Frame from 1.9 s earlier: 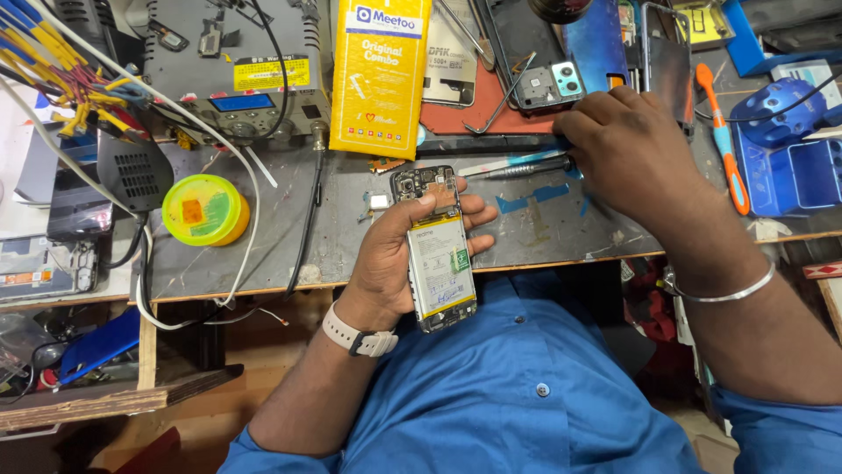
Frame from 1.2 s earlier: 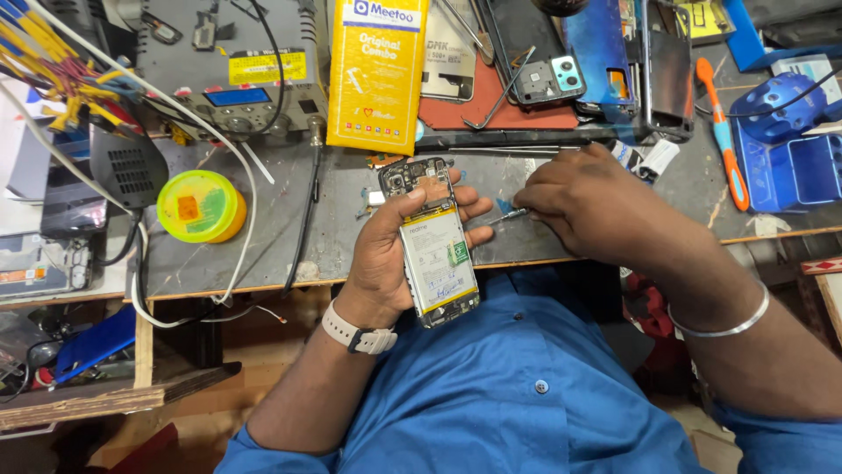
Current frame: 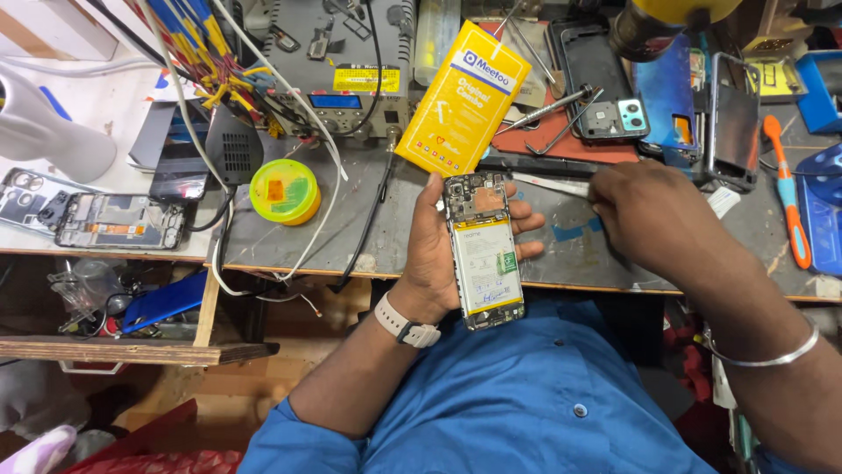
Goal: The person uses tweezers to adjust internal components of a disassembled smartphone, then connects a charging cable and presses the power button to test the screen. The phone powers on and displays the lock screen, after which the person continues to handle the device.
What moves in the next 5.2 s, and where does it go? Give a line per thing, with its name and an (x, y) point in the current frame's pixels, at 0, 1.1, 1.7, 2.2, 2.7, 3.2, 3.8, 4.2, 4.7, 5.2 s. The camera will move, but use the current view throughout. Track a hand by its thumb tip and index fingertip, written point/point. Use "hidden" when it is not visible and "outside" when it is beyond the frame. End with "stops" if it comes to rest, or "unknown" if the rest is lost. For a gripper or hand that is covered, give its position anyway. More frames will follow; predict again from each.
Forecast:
disassembled smartphone: (483, 250) (500, 302) (505, 295) (495, 285) (492, 284) (505, 301) (508, 306) (508, 305) (513, 306) (521, 314)
metal tweezers: (563, 186) (677, 201) (676, 195) (699, 190) (726, 183) (686, 218) (669, 224) (673, 219) (651, 208) (642, 211)
left hand: (428, 175)/(512, 188) (461, 208)/(554, 247) (471, 210)/(562, 234) (486, 220)/(551, 228) (485, 214)/(553, 228) (468, 206)/(570, 243) (476, 211)/(568, 247) (472, 210)/(568, 242) (475, 212)/(568, 238) (492, 218)/(581, 262)
right hand: (598, 203)/(599, 192) (613, 233)/(627, 203) (600, 227)/(621, 204) (620, 220)/(629, 205) (643, 211)/(653, 193) (599, 237)/(632, 208) (587, 241)/(609, 209) (584, 238)/(610, 211) (600, 234)/(614, 210) (608, 237)/(614, 212)

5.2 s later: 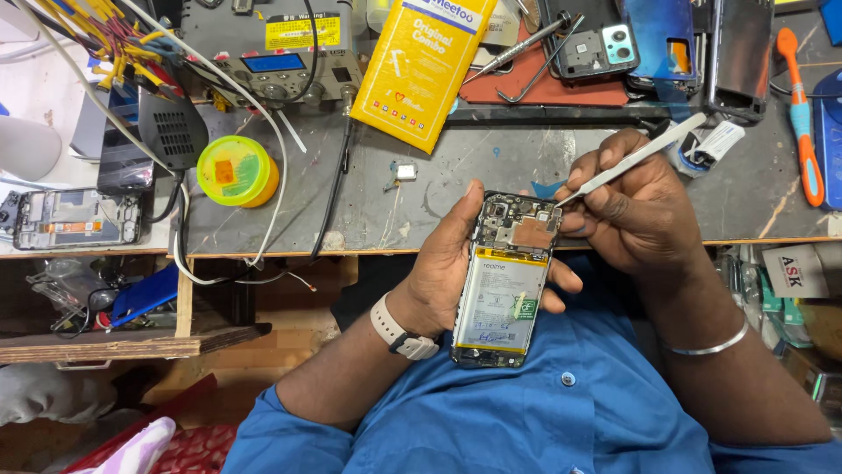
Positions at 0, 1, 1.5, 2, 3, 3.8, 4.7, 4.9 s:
disassembled smartphone: (507, 279) (514, 288) (527, 302) (546, 297) (521, 290) (515, 281) stops
metal tweezers: (631, 159) (611, 204) (651, 313) (712, 344) (612, 284) (572, 231) (545, 239) (543, 235)
left hand: (471, 179)/(568, 220) (521, 224)/(578, 227) (488, 203)/(596, 252) (529, 238)/(616, 247) (485, 191)/(593, 239) (485, 181)/(583, 224) (503, 246)/(538, 220) (502, 244)/(539, 221)
right hand: (598, 189)/(604, 161) (565, 246)/(570, 215) (609, 294)/(590, 252) (644, 310)/(625, 271) (617, 253)/(582, 225) (564, 243)/(555, 202) (546, 247)/(536, 202) (544, 248)/(535, 199)

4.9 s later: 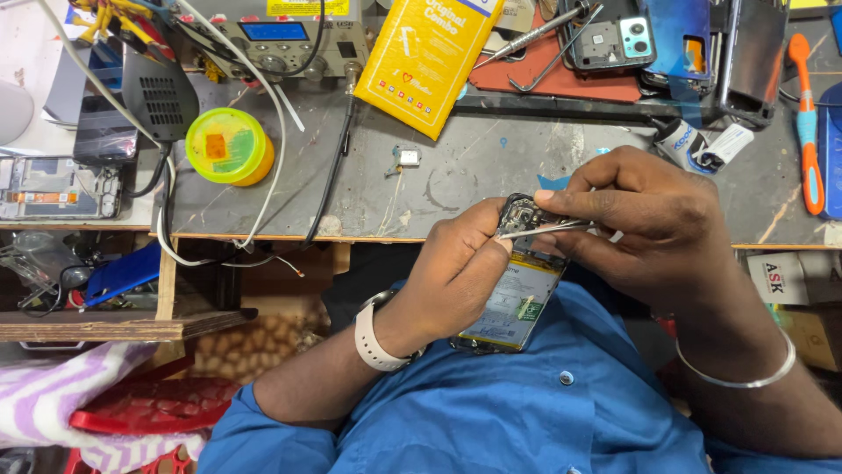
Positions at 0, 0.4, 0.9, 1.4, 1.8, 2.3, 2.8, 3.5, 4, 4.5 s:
metal tweezers: (546, 230) (550, 227) (564, 190) (573, 197) (535, 199) (595, 182) (593, 187) (581, 179) (587, 186) (580, 197)
left hand: (503, 238)/(542, 216) (506, 237)/(546, 221) (509, 238)/(545, 212) (508, 239)/(545, 215) (527, 247)/(538, 228) (512, 230)/(538, 207) (521, 239)/(535, 211) (515, 230)/(529, 209) (489, 247)/(523, 205) (479, 237)/(504, 211)
right hand: (546, 244)/(541, 193) (554, 233)/(557, 198) (549, 214)/(572, 200) (540, 215)/(559, 199) (528, 210)/(555, 210) (568, 229)/(564, 214) (561, 228)/(576, 238) (558, 235)/(553, 221) (557, 234)/(549, 220) (554, 244)/(549, 229)

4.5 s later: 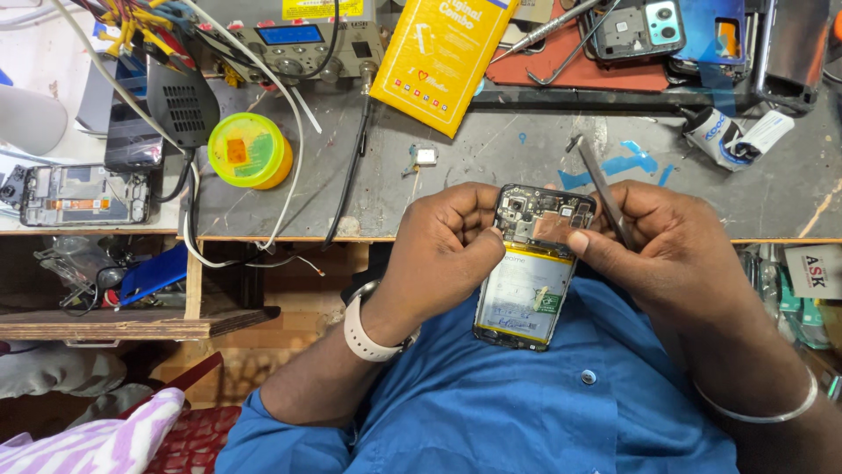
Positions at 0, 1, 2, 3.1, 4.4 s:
disassembled smartphone: (533, 269) (525, 267) (546, 184) (564, 213) (547, 205)
metal tweezers: (604, 192) (575, 200) (594, 84) (571, 96) (522, 99)
left hand: (498, 235)/(524, 208) (490, 236)/(510, 211) (513, 157)/(529, 125) (514, 179)/(524, 175) (510, 202)/(526, 175)
right hand: (576, 241)/(570, 226) (560, 255)/(549, 233) (572, 156)/(550, 139) (575, 164)/(556, 158) (541, 156)/(520, 141)

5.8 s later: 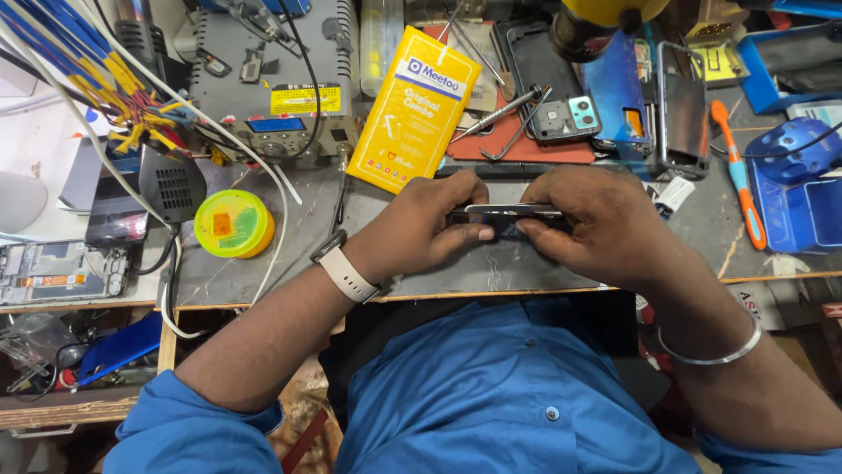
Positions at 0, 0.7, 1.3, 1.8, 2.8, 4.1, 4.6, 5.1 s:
disassembled smartphone: (516, 221) (532, 231) (529, 229) (534, 234) (533, 232) (552, 197) (557, 198) (562, 199)
metal tweezers: (513, 209) (575, 208) (640, 206) (647, 216) (646, 214) hidden hidden hidden
left hand: (490, 238)/(473, 209) (493, 239)/(474, 221) (495, 237)/(484, 212) (499, 249)/(487, 222) (499, 247)/(489, 220) (537, 209)/(542, 158) unknown
right hand: (525, 229)/(531, 209) (612, 167)/(583, 180) (576, 215)/(601, 194) (585, 229)/(610, 206) (583, 229)/(608, 206) unknown

